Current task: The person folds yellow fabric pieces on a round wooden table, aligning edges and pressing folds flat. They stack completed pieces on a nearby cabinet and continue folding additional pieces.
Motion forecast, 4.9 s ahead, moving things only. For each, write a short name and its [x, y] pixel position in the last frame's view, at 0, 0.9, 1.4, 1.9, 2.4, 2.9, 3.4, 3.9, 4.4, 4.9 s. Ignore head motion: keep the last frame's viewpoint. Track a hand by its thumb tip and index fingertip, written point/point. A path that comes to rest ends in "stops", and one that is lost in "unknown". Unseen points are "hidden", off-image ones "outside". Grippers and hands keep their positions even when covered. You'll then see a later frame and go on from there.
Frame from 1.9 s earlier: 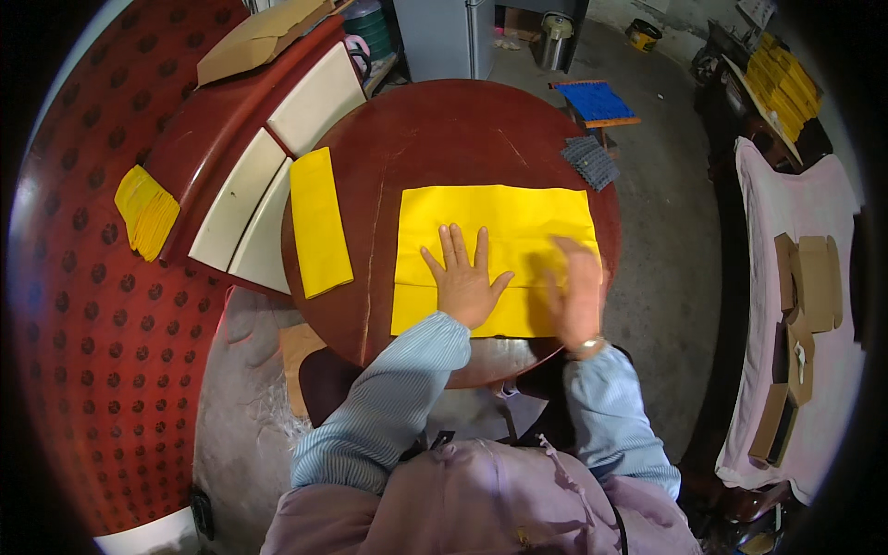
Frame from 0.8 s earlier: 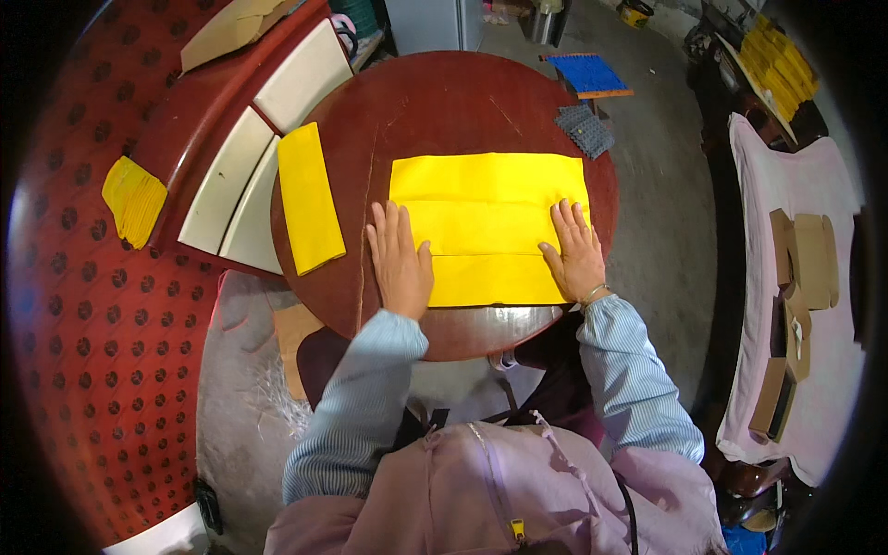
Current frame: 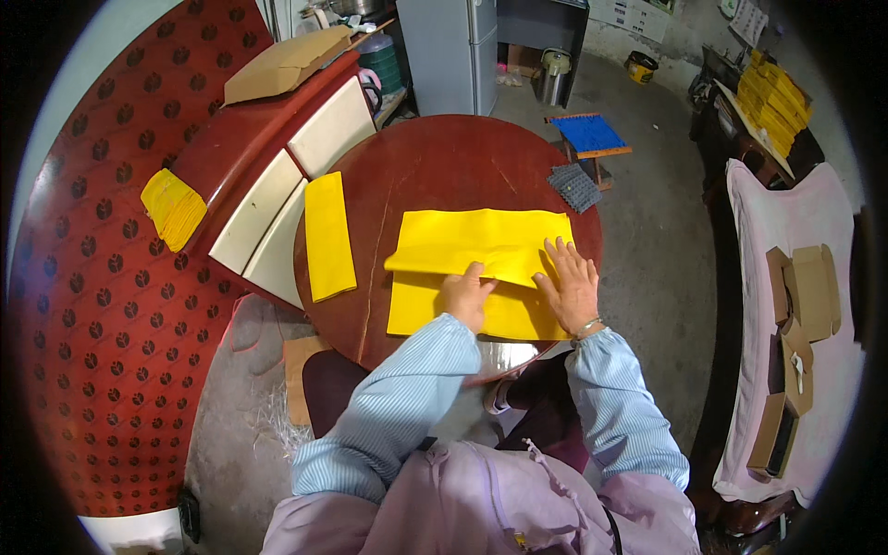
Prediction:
folded yellow fabric piece: [484, 250] [488, 285] [483, 296] [485, 295] [481, 282] [482, 283] [481, 285] [481, 287] [480, 285] [482, 279]
left hand: [477, 260]/[479, 257] [479, 244]/[475, 240] [463, 302]/[478, 276] [468, 312]/[483, 284] [405, 320]/[425, 300] [411, 311]/[401, 281] [401, 301]/[381, 281] [401, 304]/[379, 281] [400, 299]/[379, 278] [415, 290]/[426, 265]
right hand: [538, 276]/[547, 244] [554, 269]/[567, 250] [595, 288]/[585, 273] [570, 306]/[567, 284] [560, 296]/[555, 287] [563, 297]/[564, 289] [572, 291]/[571, 285] [573, 292]/[576, 292] [570, 291]/[574, 291] [565, 289]/[573, 285]

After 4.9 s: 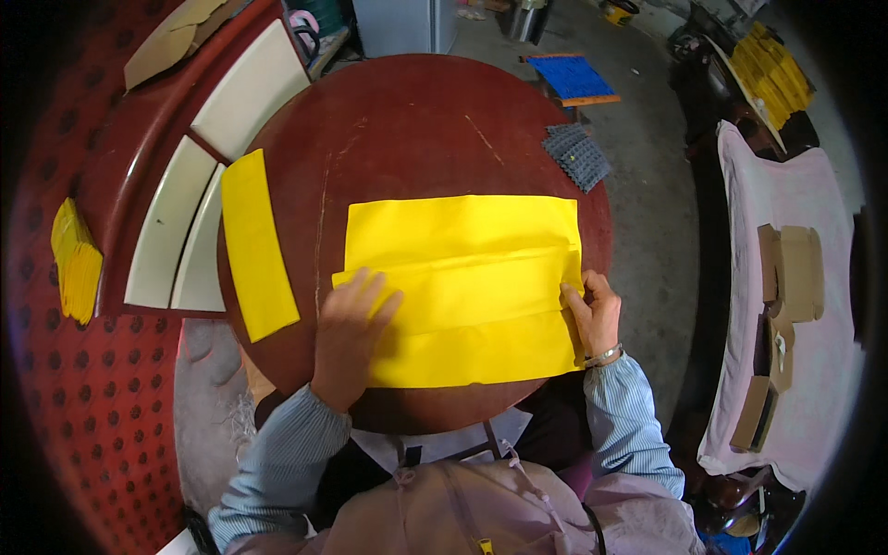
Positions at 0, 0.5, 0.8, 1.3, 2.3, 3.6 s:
left hand: [376, 317]/[387, 287] [471, 304]/[439, 256] [470, 300]/[440, 253] [474, 301]/[428, 248] [428, 320]/[421, 310] [443, 316]/[441, 305]
right hand: [566, 289]/[575, 283] [566, 281]/[571, 277] [542, 289]/[546, 256] [529, 285]/[547, 245] [497, 310]/[498, 296] [532, 307]/[540, 298]

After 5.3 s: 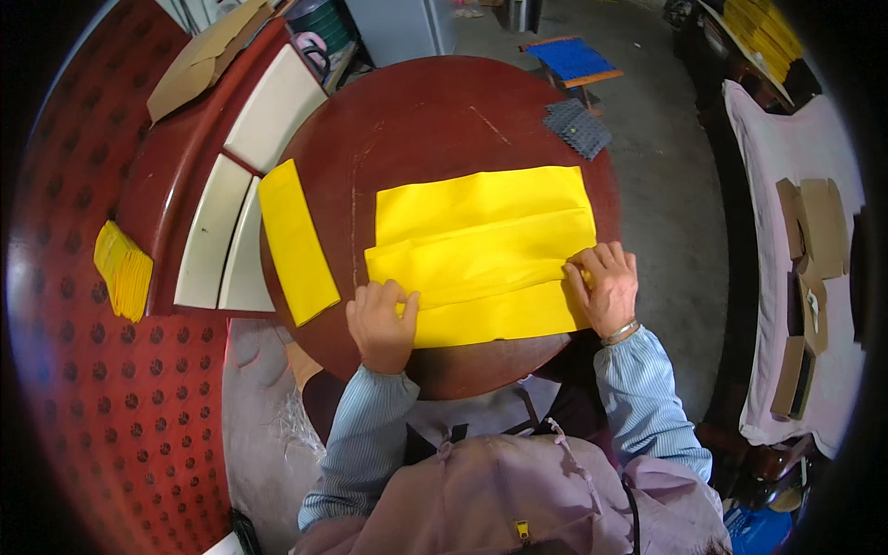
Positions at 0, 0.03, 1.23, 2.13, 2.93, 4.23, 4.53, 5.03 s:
folded yellow fabric piece: [481, 259] [481, 260] [485, 266] [485, 262] [484, 258] [488, 259] [485, 252] [468, 189]
stack of yellow fabric sheets: [480, 205] [480, 205] [480, 205] [480, 205] [480, 205] [480, 205] [480, 205] [471, 142]
left hand: [411, 297]/[400, 298] [409, 298]/[398, 298] [462, 304]/[459, 297] [476, 292]/[471, 282] [471, 290]/[450, 278] [475, 311]/[482, 287] [476, 301]/[480, 276] [428, 210]/[426, 177]
right hand: [573, 268]/[578, 259] [573, 266]/[578, 257] [538, 292]/[542, 278] [532, 282]/[536, 267] [552, 269]/[565, 260] [569, 238]/[570, 211] [564, 238]/[561, 202] [544, 165]/[551, 149]

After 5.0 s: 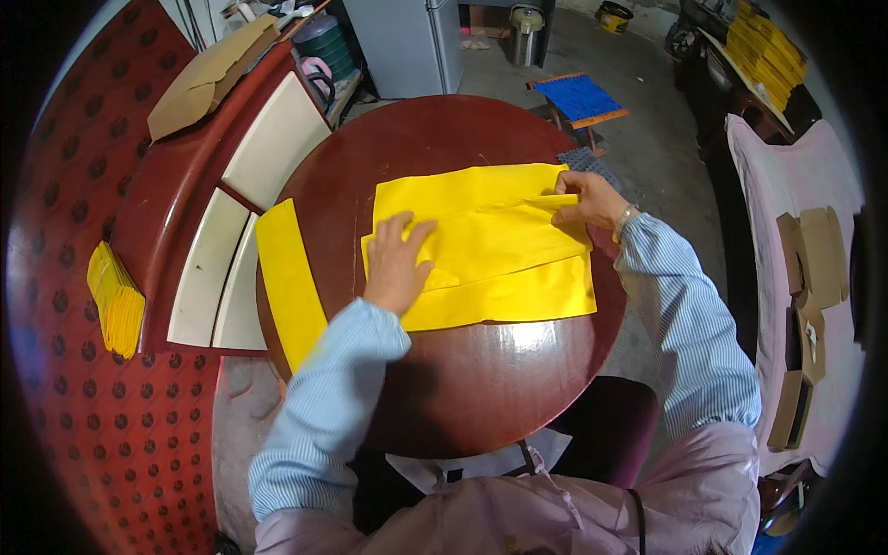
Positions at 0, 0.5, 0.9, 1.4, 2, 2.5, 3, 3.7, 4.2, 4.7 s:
folded yellow fabric piece: [475, 244] [480, 282] [473, 379] [472, 376] [468, 375] [464, 379] [466, 381] [469, 382] [462, 384] [471, 381]
stack of yellow fabric sheets: [479, 193] [479, 206] [482, 240] stops
left hand: [432, 264]/[432, 230] [391, 291]/[383, 266] [403, 392]/[395, 371] [403, 388]/[394, 366] [425, 391]/[430, 375] [443, 418]/[438, 408] [450, 421]/[441, 414] [417, 425]/[405, 414] [399, 426]/[392, 420] [482, 420]/[480, 405]
right hand: [553, 220]/[561, 203] [580, 258]/[585, 224] [558, 357]/[568, 325] [493, 421]/[489, 382] [539, 398]/[556, 362] [517, 395]/[517, 381] [484, 415]/[482, 399] [532, 407]/[539, 392] [480, 418]/[477, 400] [516, 419]/[520, 401]

